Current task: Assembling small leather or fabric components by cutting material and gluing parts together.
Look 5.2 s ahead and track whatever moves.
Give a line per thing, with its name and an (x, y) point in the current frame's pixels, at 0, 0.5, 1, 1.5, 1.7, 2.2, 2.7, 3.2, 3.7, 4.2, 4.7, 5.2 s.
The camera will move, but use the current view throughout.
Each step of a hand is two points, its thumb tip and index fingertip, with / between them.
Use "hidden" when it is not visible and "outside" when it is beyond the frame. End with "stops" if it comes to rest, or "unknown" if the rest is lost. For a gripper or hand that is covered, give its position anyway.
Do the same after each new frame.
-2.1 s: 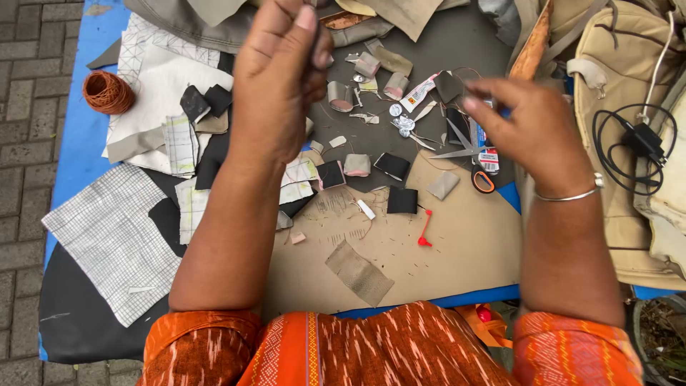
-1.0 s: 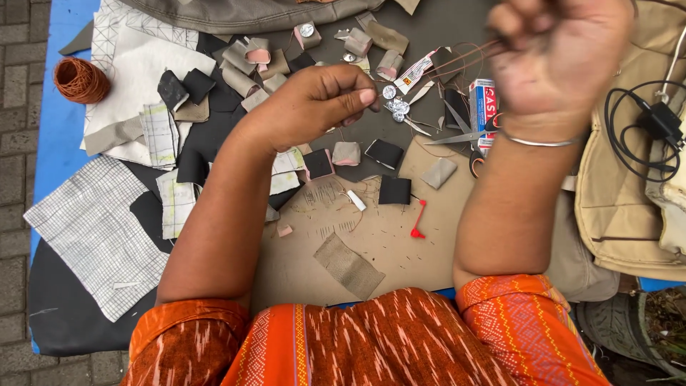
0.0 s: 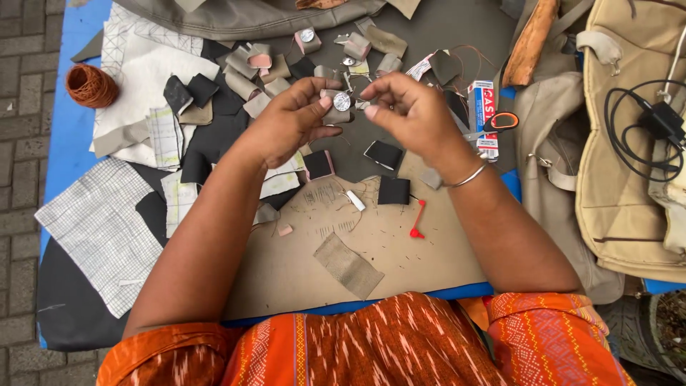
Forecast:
gray leather loop with pink lining: (337, 112) (341, 122) (341, 123) (338, 130) (300, 105) (306, 97) (315, 112) hidden hidden hidden hidden hidden
silver metal snap button: (342, 102) (342, 108) (344, 110) (351, 125) (354, 134) (346, 140) (354, 113) (346, 107) (331, 100) (342, 108) (336, 103) (334, 104)
left hand: (327, 101)/(336, 85) (337, 112)/(342, 98) (339, 111)/(343, 100) (340, 114)/(340, 107) (297, 91)/(301, 90) (296, 85)/(307, 71) (345, 120)/(333, 100) (344, 115)/(341, 101) (329, 108)/(323, 89) (335, 116)/(334, 97) (337, 111)/(327, 88) (337, 115)/(324, 93)
right hand: (364, 113)/(364, 92) (353, 114)/(349, 110) (357, 110)/(351, 107) (351, 128)/(355, 127) (354, 130)/(358, 133) (348, 137)/(347, 134) (359, 108)/(359, 107) (354, 110)/(351, 108) (358, 118)/(344, 97) (355, 111)/(359, 107) (365, 111)/(352, 110) (358, 123)/(351, 125)

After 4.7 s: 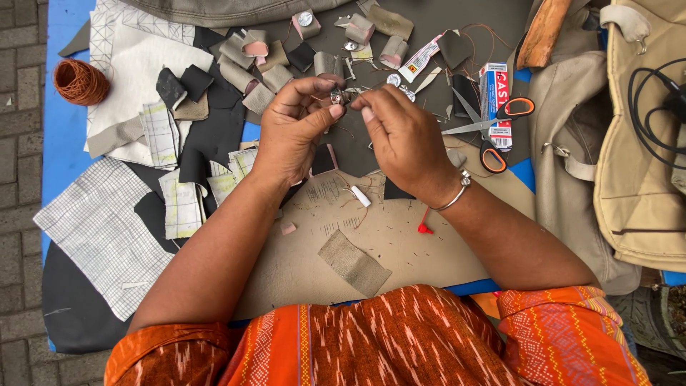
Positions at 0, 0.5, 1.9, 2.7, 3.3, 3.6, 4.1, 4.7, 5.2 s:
gray leather loop with pink lining: hidden hidden hidden hidden hidden hidden (322, 122) (321, 102) (316, 89)
silver metal snap button: (339, 96) (337, 97) (340, 103) (352, 115) (330, 96) (335, 99) (366, 102) (356, 115) (356, 115)
left hand: (340, 105)/(328, 80) (340, 109)/(325, 85) (342, 108)/(331, 89) (353, 124)/(348, 106) (328, 100)/(329, 81) (338, 105)/(327, 91) (330, 102)/(316, 80) (331, 119)/(324, 86) (327, 99)/(315, 75)
right hand: (370, 105)/(356, 104) (363, 118)/(355, 119) (358, 115)/(349, 130) (364, 113)/(362, 115) (380, 111)/(381, 79) (361, 115)/(357, 88) (369, 102)/(370, 97) (388, 90)/(386, 74) (421, 97)/(409, 95)

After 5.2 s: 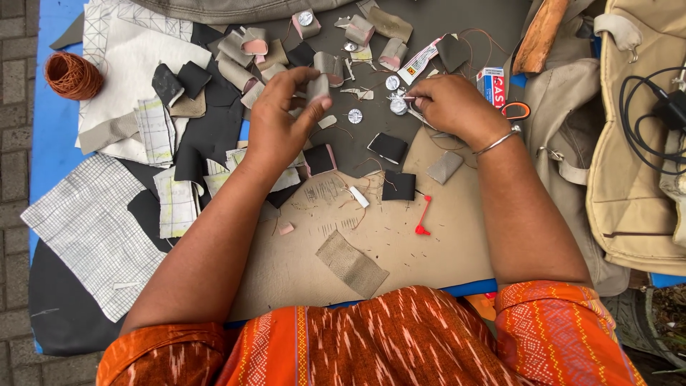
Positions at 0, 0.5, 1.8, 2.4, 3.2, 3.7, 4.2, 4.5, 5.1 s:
Castol glue tube: (419, 62) (417, 63) (402, 32) (386, 62) (391, 72) (384, 73) (423, 48) (514, 18) (495, 27)
red glue cap: hidden hidden (384, 80) (357, 101) (346, 108) (338, 99) (331, 93) hidden hidden
gray leather loop with pink lining: (317, 89) (313, 82) (349, 122) (343, 121) (344, 122) (345, 123) (345, 123) (348, 120) hidden
left hand: (327, 99)/(316, 75) (297, 74)/(309, 69) (344, 129)/(353, 107) (361, 124)/(344, 98) (336, 101)/(346, 121) (342, 106)/(338, 97) (325, 85)/(329, 103) (353, 127)/(346, 90) (356, 135)/(348, 111)
right hand: (419, 100)/(408, 98) (428, 75)/(416, 72) (391, 52)/(393, 39) (372, 77)/(374, 75) (364, 95)/(366, 79) (361, 88)/(363, 75) (400, 56)/(403, 45) (482, 6)/(480, 14) (508, 3)/(508, 23)

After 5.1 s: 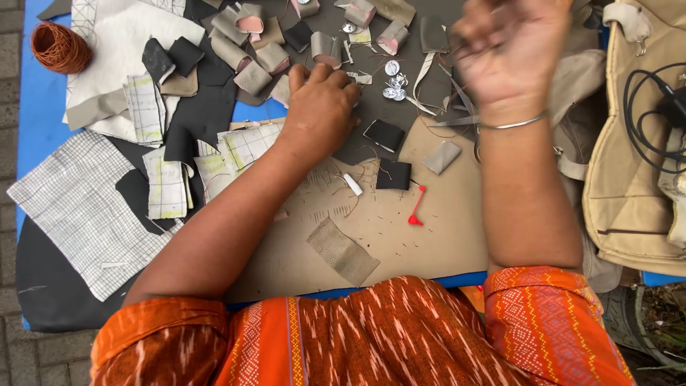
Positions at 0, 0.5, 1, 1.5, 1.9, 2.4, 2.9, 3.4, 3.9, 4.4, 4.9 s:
Castol glue tube: (500, 8) (472, 19) (441, 32) (446, 22) (442, 26) (452, 22) (443, 32) (423, 55) (445, 27) (442, 32) (477, 7)
silver metal snap button: hidden hidden (352, 55) (359, 57) (359, 57) (361, 61) (358, 56) (363, 60) (365, 62) (364, 60) (370, 93)
left hand: (354, 121)/(348, 96) (360, 88)/(364, 68) (344, 54)/(355, 42) (350, 54)/(347, 55) (355, 63)/(352, 51) (368, 81)/(357, 30) (366, 76)/(357, 31) (369, 79)/(363, 44) (370, 78)/(365, 49) (369, 76)/(363, 48) (371, 104)/(371, 81)
right hand: outside/(517, 7) outside (405, 43)/(413, 27) (418, 30)/(419, 28) (414, 34)/(414, 29) (425, 31)/(425, 33) (412, 41)/(415, 33) (389, 55)/(392, 49) (406, 41)/(410, 39) (401, 42)/(408, 37) (461, 13)/(461, 20)

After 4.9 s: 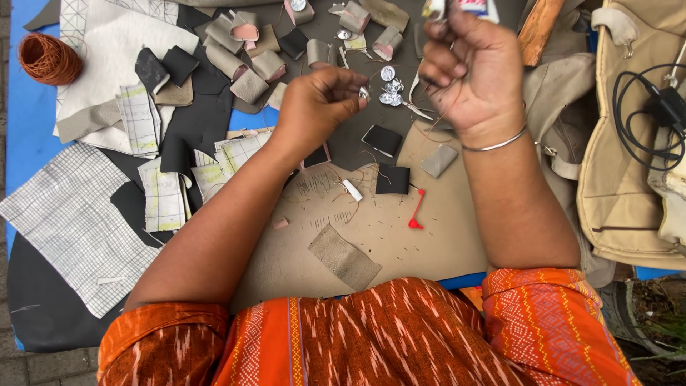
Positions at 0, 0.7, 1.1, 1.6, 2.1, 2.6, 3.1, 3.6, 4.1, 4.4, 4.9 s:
Castol glue tube: (467, 7) (469, 5) (470, 4) (467, 6) (454, 13) (434, 27) (431, 31) (430, 33) (433, 30) (453, 15) (467, 6)
silver metal snap button: (363, 94) hidden hidden hidden (356, 113) stops
silver metal snap button: (393, 87) (395, 86) (393, 87) (387, 67) (388, 48) (385, 56) (383, 57) (383, 59) (383, 58) (382, 53) (373, 49)
left hand: (364, 105)/(364, 82) (381, 112)/(381, 102) (378, 82)/(383, 68) (382, 67)/(386, 54) (376, 52)/(381, 36) (389, 65)/(385, 38) (388, 69)/(387, 43) (390, 71)/(386, 47) (390, 73)/(386, 46) (387, 68)/(383, 43) (377, 63)/(368, 43)
right hand: (452, 13)/(452, 20) (445, 19)/(454, 27) (446, 9)/(446, 16) (438, 13)/(436, 24) (419, 25)/(422, 24) (402, 37)/(403, 38) (401, 40)/(404, 37) (400, 41)/(403, 42) (404, 40)/(406, 43) (422, 25)/(425, 25) (447, 17)/(458, 20)

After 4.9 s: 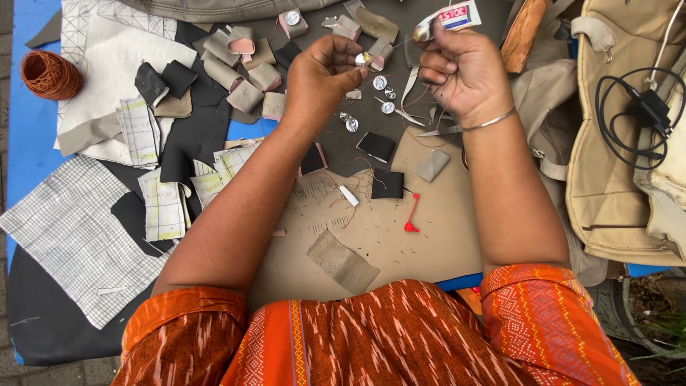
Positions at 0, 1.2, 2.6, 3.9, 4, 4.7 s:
Castol glue tube: (450, 19) (425, 56) (425, 56) hidden hidden hidden
silver metal snap button: (363, 60) (333, 81) (340, 85) (400, 32) (392, 34) (378, 50)
left hand: (368, 74)/(358, 55) (336, 92)/(328, 72) (342, 96)/(334, 75) (308, 120)/(307, 82) (302, 121)/(300, 78) (308, 117)/(305, 87)
right hand: (432, 29)/(443, 32) (350, 130)/(360, 116) (352, 82)/(348, 75) (411, 37)/(412, 33) (402, 42)/(400, 38) (388, 54)/(387, 49)

